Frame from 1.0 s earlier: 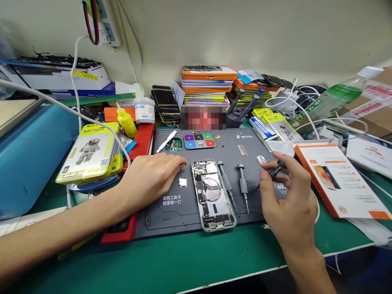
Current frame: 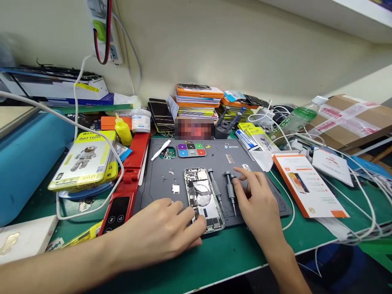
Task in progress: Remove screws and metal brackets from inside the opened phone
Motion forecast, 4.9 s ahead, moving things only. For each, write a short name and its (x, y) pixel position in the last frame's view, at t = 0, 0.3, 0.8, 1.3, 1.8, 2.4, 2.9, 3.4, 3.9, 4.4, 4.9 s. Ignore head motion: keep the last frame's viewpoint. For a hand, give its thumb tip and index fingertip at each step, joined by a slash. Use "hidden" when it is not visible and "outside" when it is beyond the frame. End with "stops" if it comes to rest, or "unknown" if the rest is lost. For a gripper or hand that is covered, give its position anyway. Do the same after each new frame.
gray precision screwdriver: (216, 189) (216, 189) (228, 176) (233, 188) (235, 193) (220, 205) (218, 204) stops
gray precision screwdriver: (230, 190) (232, 187) (224, 178) (220, 186) stops
left hand: (201, 236)/(196, 225) (195, 233)/(198, 226) (200, 225)/(189, 227) (205, 229)/(185, 223) (202, 227)/(192, 218) (203, 226)/(193, 217) (201, 225)/(192, 217) (201, 225)/(190, 219) (201, 223)/(191, 217) (200, 219)/(190, 218) (195, 217)/(190, 219)
right hand: (236, 179)/(234, 169) (220, 181)/(220, 181) (228, 181)/(229, 176) (229, 194)/(234, 181) (227, 200)/(243, 187) (219, 211)/(232, 189) (220, 211)/(228, 189) (212, 211)/(220, 195) (219, 214)/(226, 188) (218, 215)/(224, 191) (220, 214)/(226, 191)

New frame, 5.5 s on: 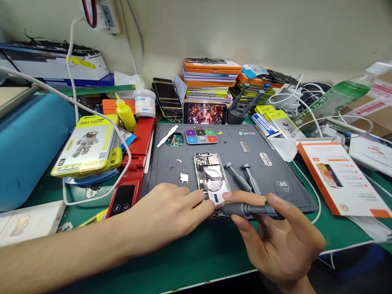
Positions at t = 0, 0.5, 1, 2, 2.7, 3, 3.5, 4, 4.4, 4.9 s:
gray precision screwdriver: (244, 210) (248, 211) (248, 203) (241, 210) (244, 223) (271, 222) (262, 195) (262, 195) (255, 201) (255, 204)
left hand: (205, 207)/(205, 209) (203, 208)/(199, 212) (209, 209)/(198, 214) (210, 210)/(200, 212) (207, 210)/(210, 209) (210, 210)/(203, 211) (211, 212)/(201, 213) (211, 212)/(202, 213) (210, 211)/(202, 212) (210, 208)/(202, 211)
right hand: (237, 212)/(267, 192) (238, 210)/(273, 194) (241, 208)/(271, 188) (245, 223)/(254, 202) (233, 218)/(270, 207) (247, 211)/(306, 191) (247, 199)/(280, 176) (251, 199)/(278, 176) (243, 203)/(264, 188) (243, 205)/(269, 189)

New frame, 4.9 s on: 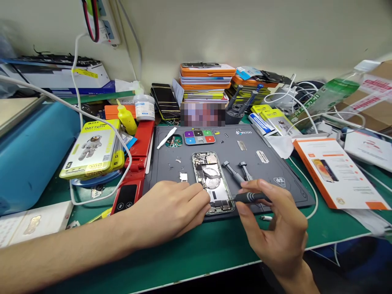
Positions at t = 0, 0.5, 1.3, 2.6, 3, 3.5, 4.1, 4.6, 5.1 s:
gray precision screwdriver: (249, 198) (237, 201) (258, 202) (271, 200) (271, 201) (268, 201) stops
small black phone speaker module: (221, 204) (221, 204) (221, 204) hidden hidden hidden hidden hidden (232, 208)
left hand: (207, 204)/(200, 207) (208, 208)/(201, 208) (205, 211)/(203, 212) (228, 201)/(216, 201) (226, 207)/(219, 204) (231, 207)/(221, 201) (230, 208)/(220, 200) (237, 220)/(220, 201) (230, 209)/(228, 206)
right hand: (239, 200)/(259, 182) (231, 205)/(250, 183) (252, 206)/(278, 181) (260, 207)/(291, 184) (259, 209)/(295, 185) (258, 209)/(290, 185) (255, 208)/(288, 185) (255, 208)/(286, 185) (258, 208)/(286, 186)

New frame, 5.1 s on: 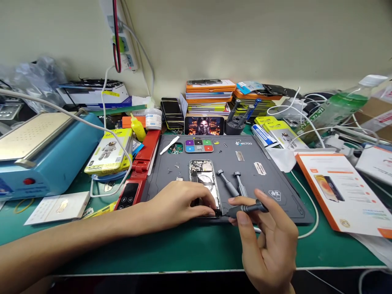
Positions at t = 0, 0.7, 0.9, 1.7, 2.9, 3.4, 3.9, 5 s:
gray precision screwdriver: (243, 209) (228, 200) (214, 194) (204, 198) hidden (204, 204) (240, 209) (215, 201)
small black phone speaker module: (216, 212) (164, 186) (163, 185) stops
left hand: (215, 214)/(214, 211) (161, 179)/(162, 182) (159, 176)/(162, 181) (160, 179)/(160, 183) (193, 204)/(187, 213) (192, 210)/(192, 212) (191, 209)/(190, 212) (194, 204)/(194, 208)
right hand: (240, 215)/(258, 194) (229, 201)/(242, 176) (214, 196)/(225, 170) (209, 205)/(215, 178) (202, 217)/(192, 196) (205, 209)/(209, 189) (232, 211)/(269, 189) (214, 208)/(229, 182)

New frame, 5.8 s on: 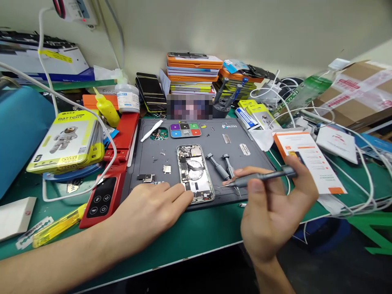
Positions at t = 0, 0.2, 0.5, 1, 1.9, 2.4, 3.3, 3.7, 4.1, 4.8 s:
gray precision screwdriver: (230, 167) (230, 167) (230, 167) (227, 165) (231, 165) (204, 171) (175, 184) (176, 180) (178, 182) (180, 181)
gray precision screwdriver: (258, 177) (263, 157) (244, 155) (207, 154) stops
left hand: (181, 197)/(185, 199) (177, 194)/(188, 197) (180, 197)/(189, 199) (186, 191)/(187, 197) (188, 171)/(170, 193) (176, 150)/(163, 180) (179, 157)/(167, 184) stops
right hand: (250, 178)/(287, 157) (257, 153)/(273, 132) (237, 156)/(239, 137) (227, 159)/(231, 166) (238, 162)/(236, 154) (202, 180)/(222, 146) (185, 188)/(181, 165) (188, 187)/(181, 160) (191, 189)/(191, 163) (194, 189)/(190, 161)

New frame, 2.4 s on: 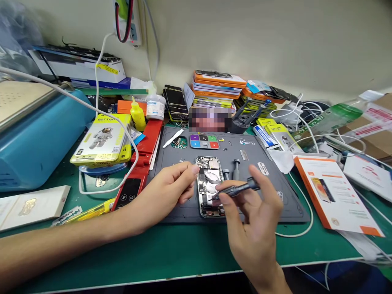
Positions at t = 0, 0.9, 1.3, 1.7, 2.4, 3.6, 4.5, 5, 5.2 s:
gray precision screwdriver: (235, 189) (205, 198) (206, 194) (207, 196) (210, 195) (220, 192) (237, 198) (232, 196) (232, 195)
left hand: (203, 164)/(187, 190) (205, 171)/(190, 195) (206, 172)/(191, 195) (207, 171)/(190, 195) (207, 172)/(191, 196) (216, 190)/(206, 197) (215, 197)/(209, 211) (208, 177)/(203, 193) (210, 178)/(202, 194)
right hand: (224, 197)/(252, 167) (206, 202)/(216, 181) (209, 202)/(215, 176) (212, 204)/(226, 181) (215, 205)/(224, 178) (213, 202)/(235, 174) (230, 203)/(257, 179) (227, 205)/(249, 181) (226, 205)/(247, 180)

